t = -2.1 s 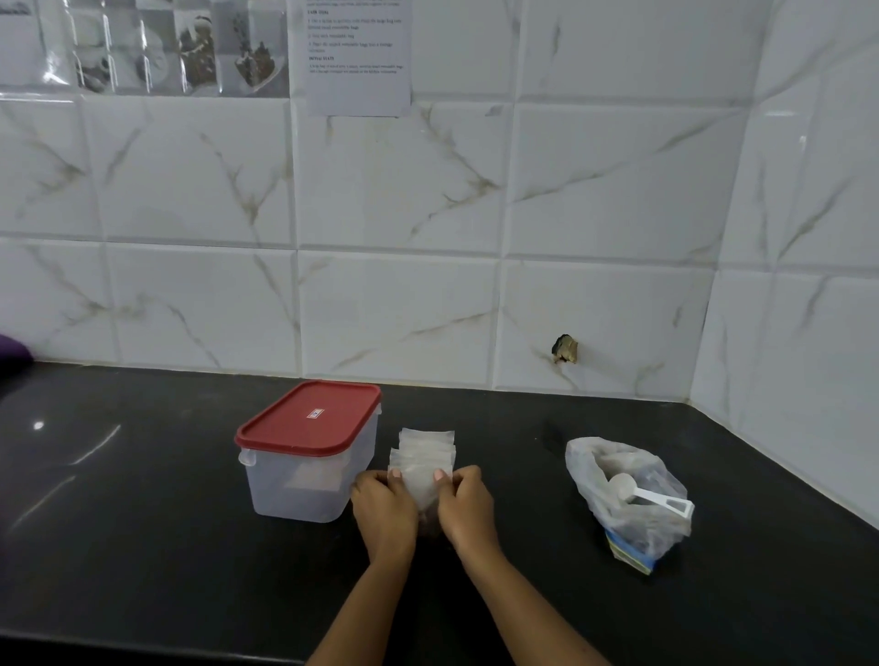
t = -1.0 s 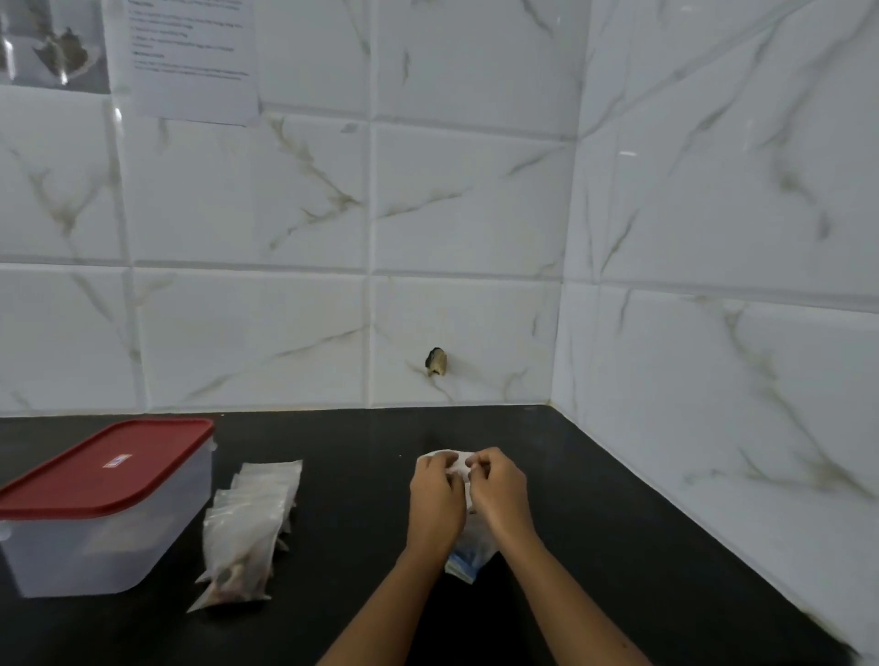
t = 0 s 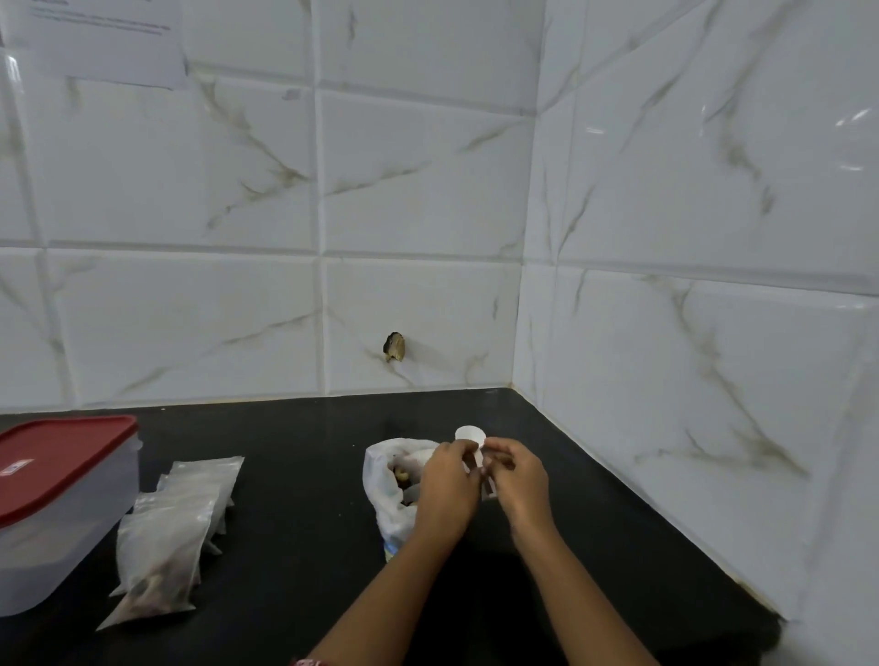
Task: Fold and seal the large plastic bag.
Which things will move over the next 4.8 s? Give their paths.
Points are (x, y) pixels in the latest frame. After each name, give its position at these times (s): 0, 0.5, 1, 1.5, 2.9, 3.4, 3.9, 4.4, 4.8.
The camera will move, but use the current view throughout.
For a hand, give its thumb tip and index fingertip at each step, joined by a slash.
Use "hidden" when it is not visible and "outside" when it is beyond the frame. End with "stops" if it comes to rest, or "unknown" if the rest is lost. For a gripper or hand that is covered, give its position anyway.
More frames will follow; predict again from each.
white plastic measuring spoon: (477, 450) (499, 481) (499, 487) (495, 494) stops
large blue-zip bag of dried fruit: (400, 492) (400, 492) (400, 492) (424, 496) (396, 507) (386, 488) (394, 506) (383, 493) (376, 488)
left hand: (471, 457)/(472, 440) (500, 483)/(501, 469) (501, 489)/(503, 480) (399, 457)/(378, 434) (373, 490)/(370, 488) (344, 462)/(327, 455) (344, 481)/(331, 444) (327, 449)/(342, 460) (291, 495)/(298, 465)
right hand: (494, 462)/(482, 443) (511, 488)/(499, 475) (516, 490)/(506, 478) (466, 483)/(464, 485) (411, 495)/(427, 464) (418, 467)/(414, 447) (422, 475)/(434, 436) (425, 475)/(409, 473) (441, 479)/(427, 440)

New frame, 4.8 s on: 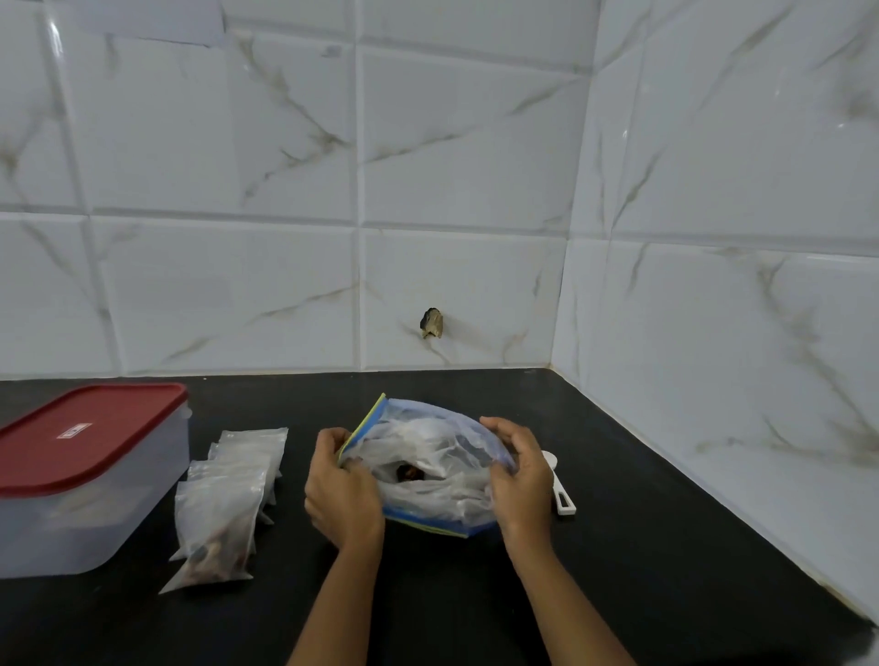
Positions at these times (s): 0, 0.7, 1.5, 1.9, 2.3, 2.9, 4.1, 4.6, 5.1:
large blue-zip bag of dried fruit: (427, 467) (432, 436) (413, 425) (433, 427) (437, 410) (419, 402) (397, 416) (396, 417) (403, 402)
left hand: (340, 470)/(347, 440) (397, 449)/(360, 397) (486, 424)/(479, 413) (458, 338)/(461, 352) (475, 297)/(462, 286) (336, 396)/(341, 403) (324, 299)/(306, 292) (386, 463)/(320, 407) (376, 439)/(303, 401)
right hand: (493, 460)/(481, 419) (475, 455)/(480, 424) (472, 452)/(488, 402) (457, 473)/(458, 462) (477, 473)/(470, 455) (383, 464)/(396, 447) (357, 308)/(374, 295) (344, 315)/(372, 323) (367, 296)/(367, 290)

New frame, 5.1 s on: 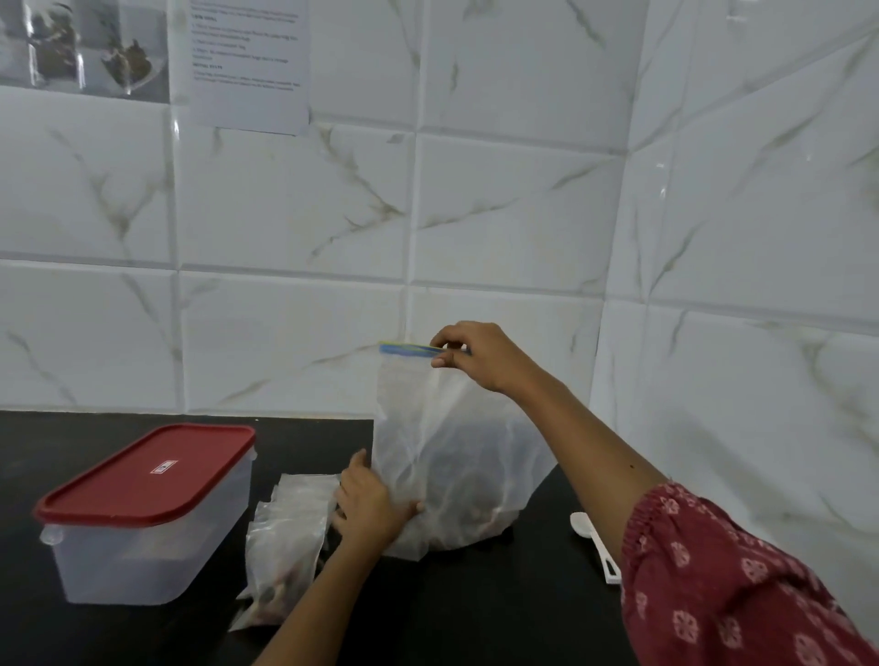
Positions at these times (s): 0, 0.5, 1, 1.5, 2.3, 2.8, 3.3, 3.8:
large blue-zip bag of dried fruit: (453, 456) (455, 462) (453, 459) (439, 455) (440, 454) (444, 465) (451, 465) (446, 487)
left hand: (426, 491)/(359, 449) (452, 376)/(435, 338) (526, 372)/(511, 358) (514, 342)/(485, 336) (352, 381)/(364, 404) (412, 396)/(363, 366) (391, 391)/(370, 390) (351, 400)/(334, 394)
right hand: (430, 356)/(428, 350) (498, 353)/(557, 322) (525, 388)/(516, 381) (498, 517)/(489, 504) (519, 393)/(523, 390) (505, 413)/(517, 384) (530, 393)/(537, 394) (512, 432)/(520, 430)

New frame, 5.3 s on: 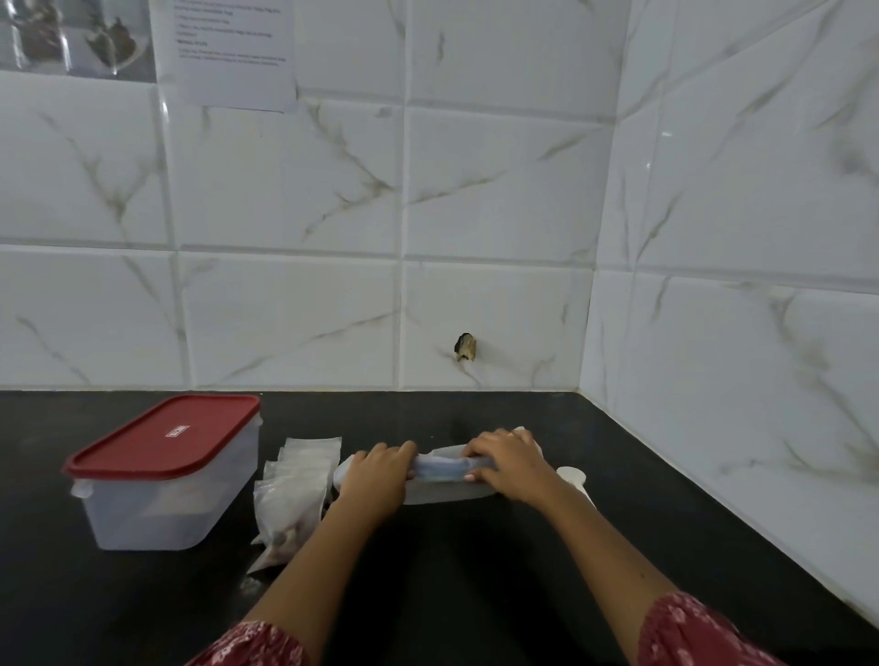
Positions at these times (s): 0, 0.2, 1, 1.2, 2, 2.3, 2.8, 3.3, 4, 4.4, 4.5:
large blue-zip bag of dried fruit: (442, 472) (442, 478) (441, 480) (441, 477) (443, 477) (442, 472) (448, 466) (484, 453) (530, 495) stops
left hand: (408, 465)/(414, 451) (412, 479)/(418, 459) (419, 481)/(423, 470) (415, 473)/(420, 462) (422, 462)/(418, 455) (418, 437)/(407, 446) (428, 447)/(417, 455) (451, 439)/(430, 426) (519, 479)/(520, 496) (505, 471)/(481, 446) (493, 467)/(468, 434)
right hand: (462, 468)/(458, 450) (469, 473)/(462, 463) (457, 496)/(457, 472) (468, 479)/(462, 483) (454, 490)/(462, 478) (467, 474)/(454, 473) (460, 464)/(468, 467) (494, 442)/(494, 464) (536, 486)/(532, 488) (539, 464)/(541, 463) (529, 454)/(532, 453)

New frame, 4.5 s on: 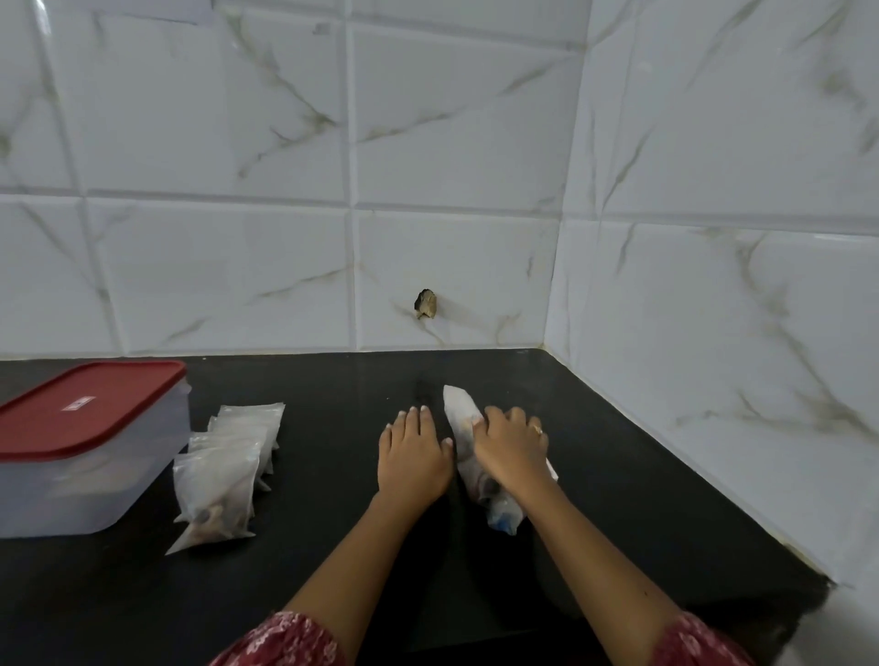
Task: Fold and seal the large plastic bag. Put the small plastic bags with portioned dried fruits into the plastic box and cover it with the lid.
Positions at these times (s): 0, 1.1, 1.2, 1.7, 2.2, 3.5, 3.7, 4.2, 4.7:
red plastic box lid: (77, 405) (77, 405) (77, 405) (100, 395) (100, 383) outside outside outside (5, 567)
left hand: (444, 430)/(420, 396) (80, 362)/(49, 332) (27, 378)/outside (4, 389)/(39, 364) (39, 374)/(30, 371) outside outside outside (239, 435)/(263, 419)
right hand: (481, 415)/(486, 413) (180, 360)/(211, 339) (148, 376)/(188, 362) (166, 388)/(173, 393) (160, 368)/(150, 382) (82, 438)/(69, 423) (94, 518)/(74, 509) (86, 584)/(70, 578) (283, 424)/(263, 409)

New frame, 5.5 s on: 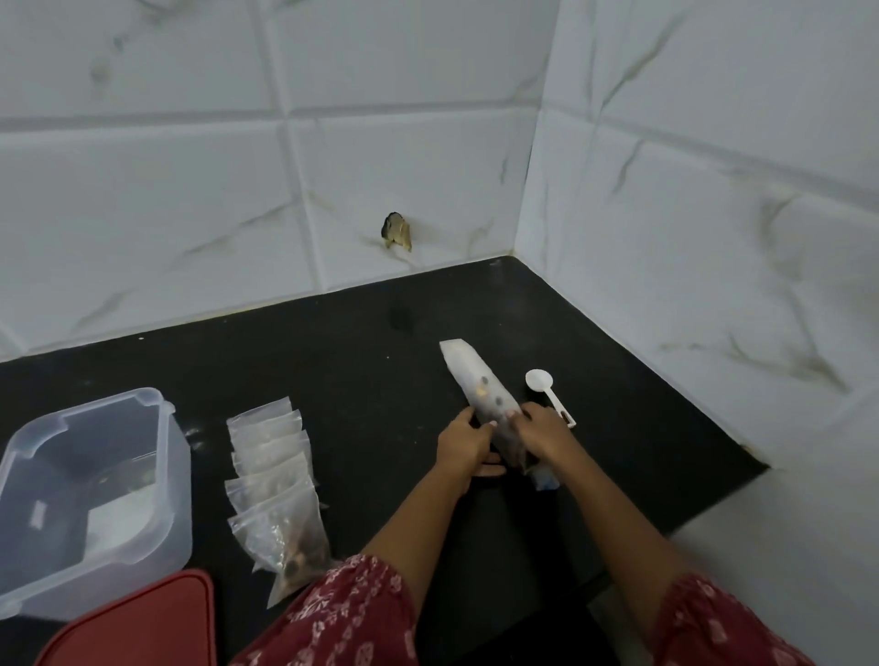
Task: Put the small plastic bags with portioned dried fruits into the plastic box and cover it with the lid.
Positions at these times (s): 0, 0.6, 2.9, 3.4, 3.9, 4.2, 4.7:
large blue-zip bag of dried fruit: (497, 411) (390, 358) (52, 464) (79, 473) (74, 492) stops
left hand: (494, 423)/(480, 407) (376, 361)/(368, 340) unknown
right hand: (511, 410)/(515, 417) (398, 354)/(392, 362) (81, 449)/(76, 435) (82, 467)/(122, 450) (186, 399)/(164, 402) (278, 452)/(287, 431) (307, 479)/(301, 487)

